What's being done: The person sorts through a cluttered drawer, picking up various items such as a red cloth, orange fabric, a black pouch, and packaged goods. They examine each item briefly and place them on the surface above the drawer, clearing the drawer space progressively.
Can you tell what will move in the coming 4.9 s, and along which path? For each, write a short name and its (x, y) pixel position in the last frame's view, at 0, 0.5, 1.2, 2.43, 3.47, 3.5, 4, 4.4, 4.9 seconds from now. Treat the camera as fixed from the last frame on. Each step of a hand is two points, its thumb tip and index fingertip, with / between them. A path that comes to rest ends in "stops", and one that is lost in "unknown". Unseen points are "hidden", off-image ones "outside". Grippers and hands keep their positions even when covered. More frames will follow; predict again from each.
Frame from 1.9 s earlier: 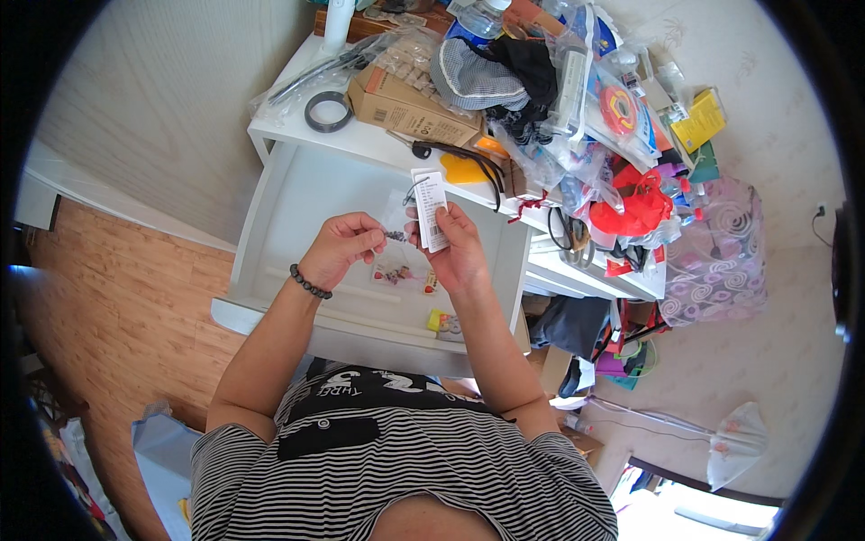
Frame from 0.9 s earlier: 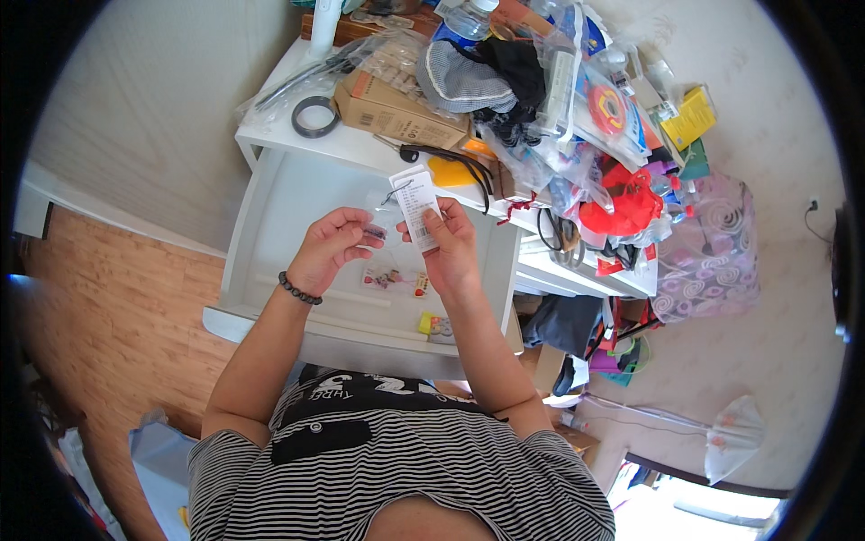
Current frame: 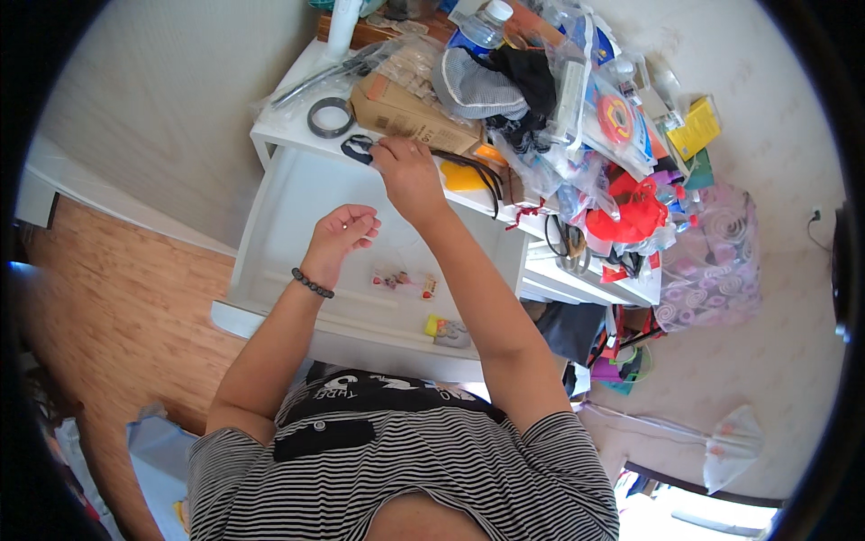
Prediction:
packaged pink trinket on strawberry-print card: (404, 283) (404, 283) (404, 283) (438, 213) (458, 177) stops
thin white cord loop: hidden (403, 244) (403, 244) (403, 244) hidden hidden (392, 260) (403, 252) (405, 177)
left hand: (368, 217)/(373, 215) (363, 216)/(369, 210) (356, 213)/(363, 209) (369, 223)/(372, 223) (358, 217)/(362, 218) (357, 217)/(362, 218) (380, 244)/(385, 223) (388, 256)/(390, 259) (353, 203)/(359, 201)
right hand: (382, 166)/(378, 151) (382, 183)/(391, 159) (411, 221)/(425, 205) (468, 222)/(464, 230) (405, 270)/(413, 236) (400, 274)/(409, 236) (401, 265)/(403, 257) (415, 250)/(420, 246) (436, 171)/(437, 167)

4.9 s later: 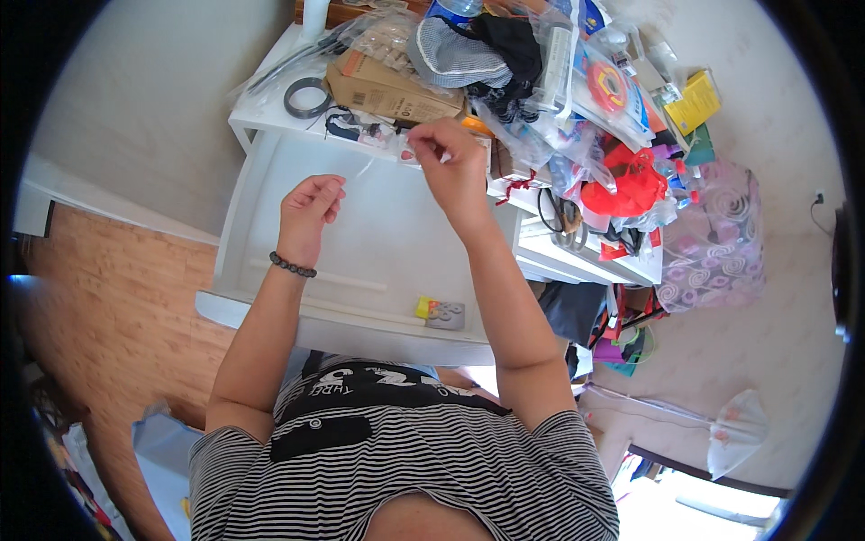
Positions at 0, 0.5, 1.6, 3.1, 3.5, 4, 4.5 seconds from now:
thin white cord loop: (385, 151) (410, 141) (427, 145) stops
pair of long white sticks: (333, 280) (333, 280) (336, 304) (716, 215) (668, 275) (655, 250) (652, 243)
left hand: (334, 182)/(341, 181) (279, 174)/(289, 172) (304, 310)/(304, 296) (359, 215)/(360, 211) (379, 192)/(382, 189) (413, 207)/(414, 206) (442, 213)/(440, 213)
right hand: (417, 144)/(417, 140) (428, 153)/(428, 141) (367, 313)/(367, 310) (684, 254)/(687, 247) (638, 290)/(638, 291) (636, 271)/(646, 266) (639, 266)/(651, 265)

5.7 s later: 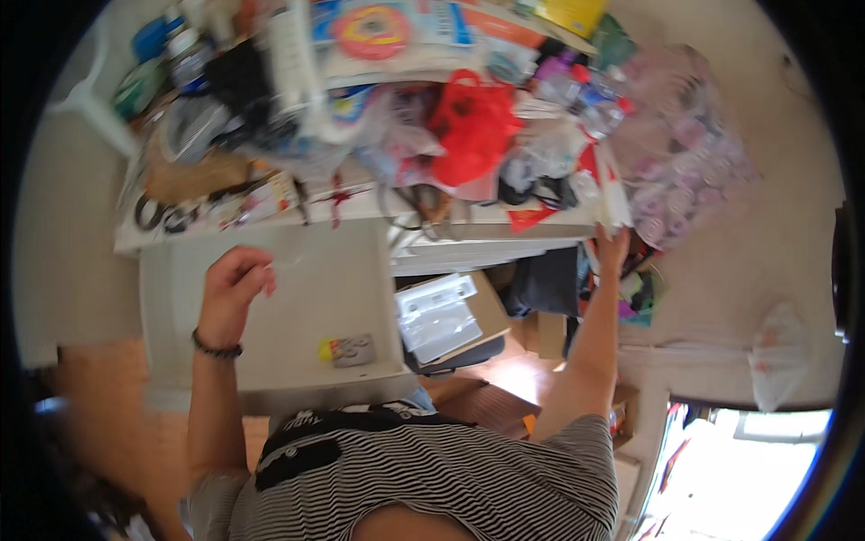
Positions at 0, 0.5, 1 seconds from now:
left hand: (261, 271)/(268, 263) (311, 287)/(312, 271) (276, 303)/(276, 298)
right hand: (595, 225)/(619, 221) (352, 304)/(349, 277) (285, 315)/(278, 301)

